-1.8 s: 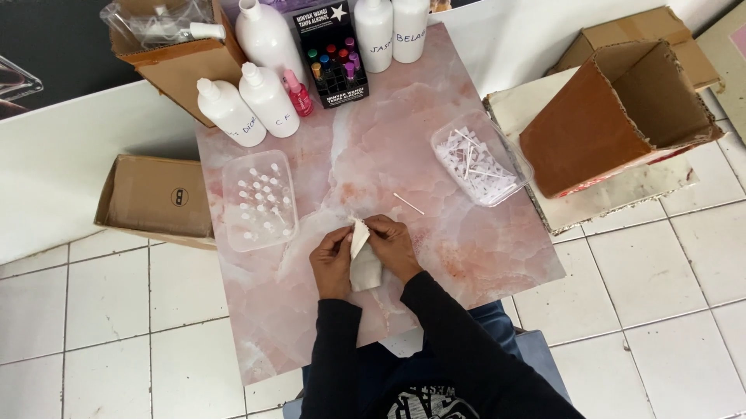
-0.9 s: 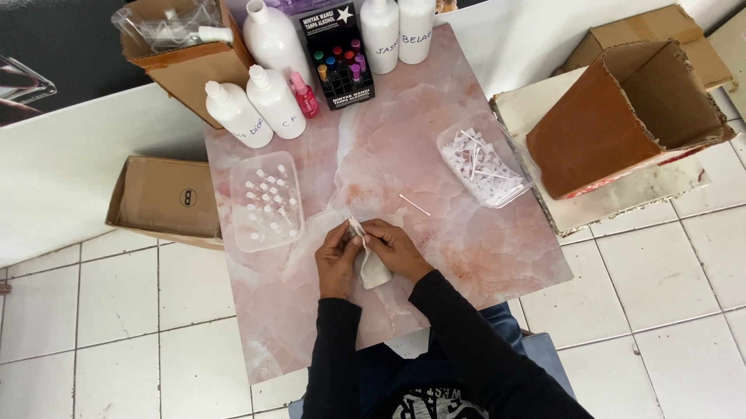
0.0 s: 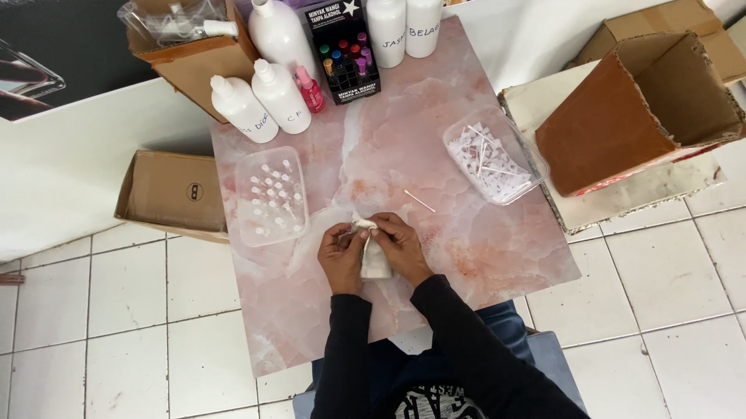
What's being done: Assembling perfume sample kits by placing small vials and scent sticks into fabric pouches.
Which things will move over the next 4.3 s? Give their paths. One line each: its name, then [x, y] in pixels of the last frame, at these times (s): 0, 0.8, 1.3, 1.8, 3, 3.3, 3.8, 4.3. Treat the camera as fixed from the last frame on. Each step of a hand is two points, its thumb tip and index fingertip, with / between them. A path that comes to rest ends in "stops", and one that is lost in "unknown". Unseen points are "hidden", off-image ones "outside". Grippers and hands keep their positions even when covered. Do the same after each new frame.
right hand: [371, 231]/[363, 219] [391, 217]/[378, 225] [363, 237]/[363, 225] [365, 236]/[364, 222] [369, 232]/[362, 228] stops

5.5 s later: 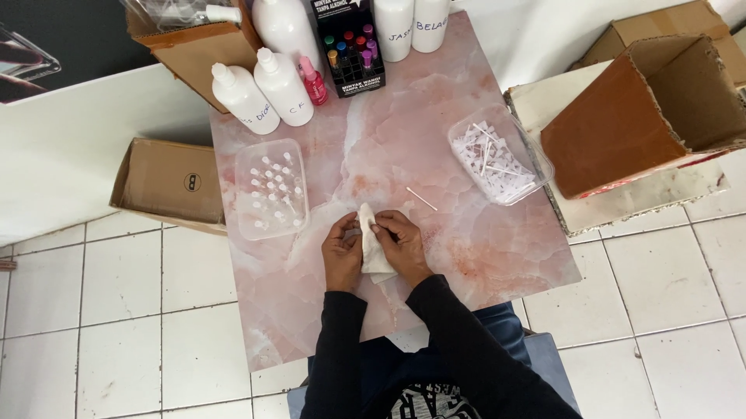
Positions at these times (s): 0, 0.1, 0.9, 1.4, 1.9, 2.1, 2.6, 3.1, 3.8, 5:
left hand: [367, 230]/[357, 214] [369, 230]/[362, 219] [364, 228]/[363, 215] [369, 229]/[361, 217] [363, 230]/[364, 216] [374, 233]/[365, 223] [361, 229]/[354, 219] [356, 227]/[358, 216] [357, 229]/[349, 222] [352, 229]/[341, 223]
right hand: [373, 225]/[367, 223] [374, 225]/[367, 223] [374, 229]/[364, 220] [370, 231]/[358, 229] [372, 229]/[364, 222] [376, 225]/[366, 218] [380, 223]/[373, 225] [365, 236]/[364, 221] [392, 217]/[384, 209] [376, 221]/[374, 216]

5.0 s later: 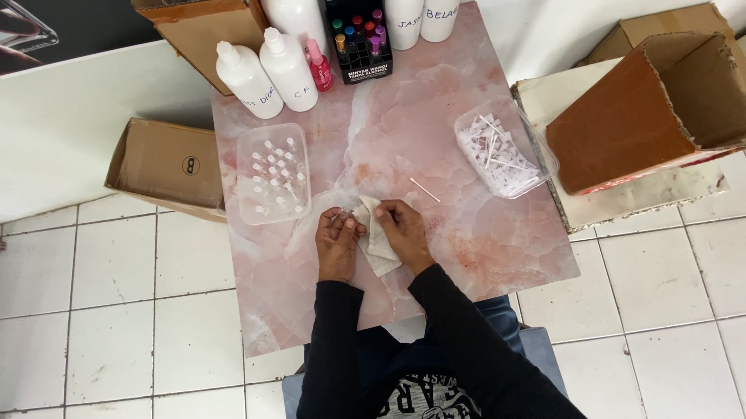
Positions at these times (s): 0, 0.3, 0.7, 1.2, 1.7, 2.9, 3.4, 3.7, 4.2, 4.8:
small clear vial: [343, 216] [348, 218] [343, 216] [344, 216] [354, 215] [365, 214] [361, 212] [377, 211] hidden hidden
left hand: [353, 218]/[343, 211] [357, 219]/[348, 212] [351, 218]/[341, 211] [352, 217]/[341, 211] [360, 218]/[356, 204] [368, 218]/[362, 210] [366, 216]/[358, 209] [376, 215]/[372, 205] [375, 218]/[372, 207] [376, 220]/[370, 213]
right hand: [378, 210]/[376, 206] [363, 222]/[368, 211] [391, 207]/[386, 205] [385, 227]/[381, 223] [381, 209]/[376, 206] [396, 206]/[391, 205] [394, 214]/[396, 210] [401, 224]/[391, 221] [403, 200]/[389, 210] [381, 210]/[376, 204]

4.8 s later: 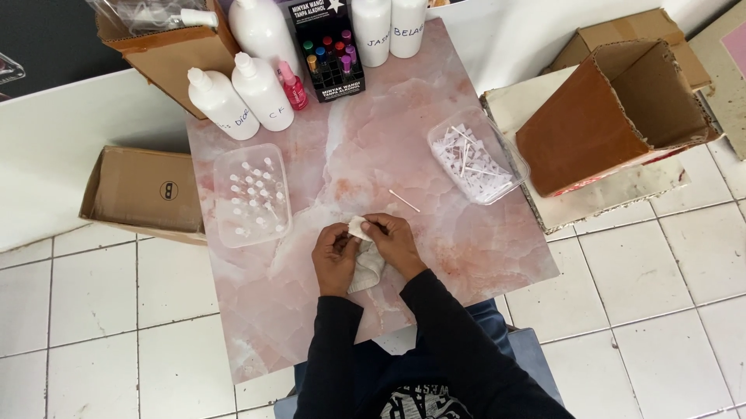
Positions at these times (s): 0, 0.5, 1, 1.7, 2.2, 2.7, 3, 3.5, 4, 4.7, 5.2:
small off-white cloth: [365, 254] [371, 246] [370, 252] [367, 256] [366, 254] [360, 250] [353, 245] [371, 238] [367, 247] [369, 241] [369, 240]
right hand: [363, 223]/[358, 217] [389, 210]/[378, 214] [373, 225]/[366, 216] [364, 234]/[363, 222] [364, 228]/[360, 220] [357, 218]/[357, 218] [352, 237]/[353, 224] [399, 207]/[367, 226] [363, 222]/[361, 226] [357, 240]/[361, 220] [362, 231]/[362, 227]

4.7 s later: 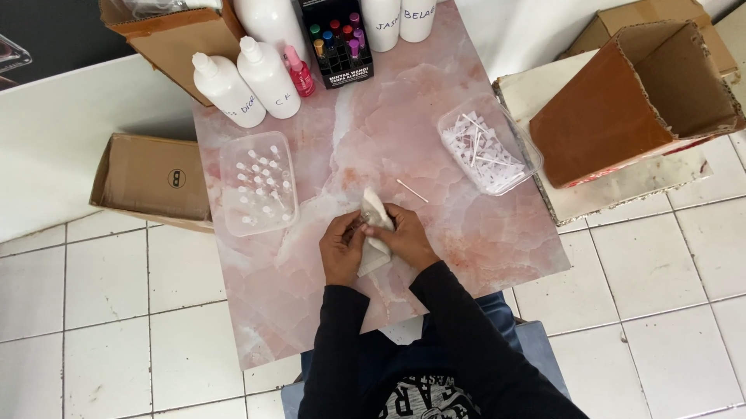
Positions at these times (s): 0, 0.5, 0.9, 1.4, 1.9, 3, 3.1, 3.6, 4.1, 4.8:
small off-white cloth: [375, 232] [376, 231] [375, 232] [369, 238] [363, 241] [362, 237] [363, 232] [364, 238] [366, 241] [374, 235]
left hand: [365, 223]/[359, 209] [371, 229]/[364, 217] [361, 223]/[356, 211] [360, 224]/[351, 210] [356, 226]/[349, 208] [356, 220]/[361, 218] [358, 221]/[362, 220] [353, 221]/[361, 223] [360, 225]/[361, 222] [353, 222]/[352, 217]
right hand: [363, 230]/[367, 210] [368, 221]/[368, 217] [380, 207]/[362, 206] [365, 218]/[360, 216] [367, 229]/[359, 215] [368, 222]/[359, 211] [370, 218]/[361, 211] [365, 230]/[360, 215] [365, 225]/[359, 214] [377, 215]/[385, 194]

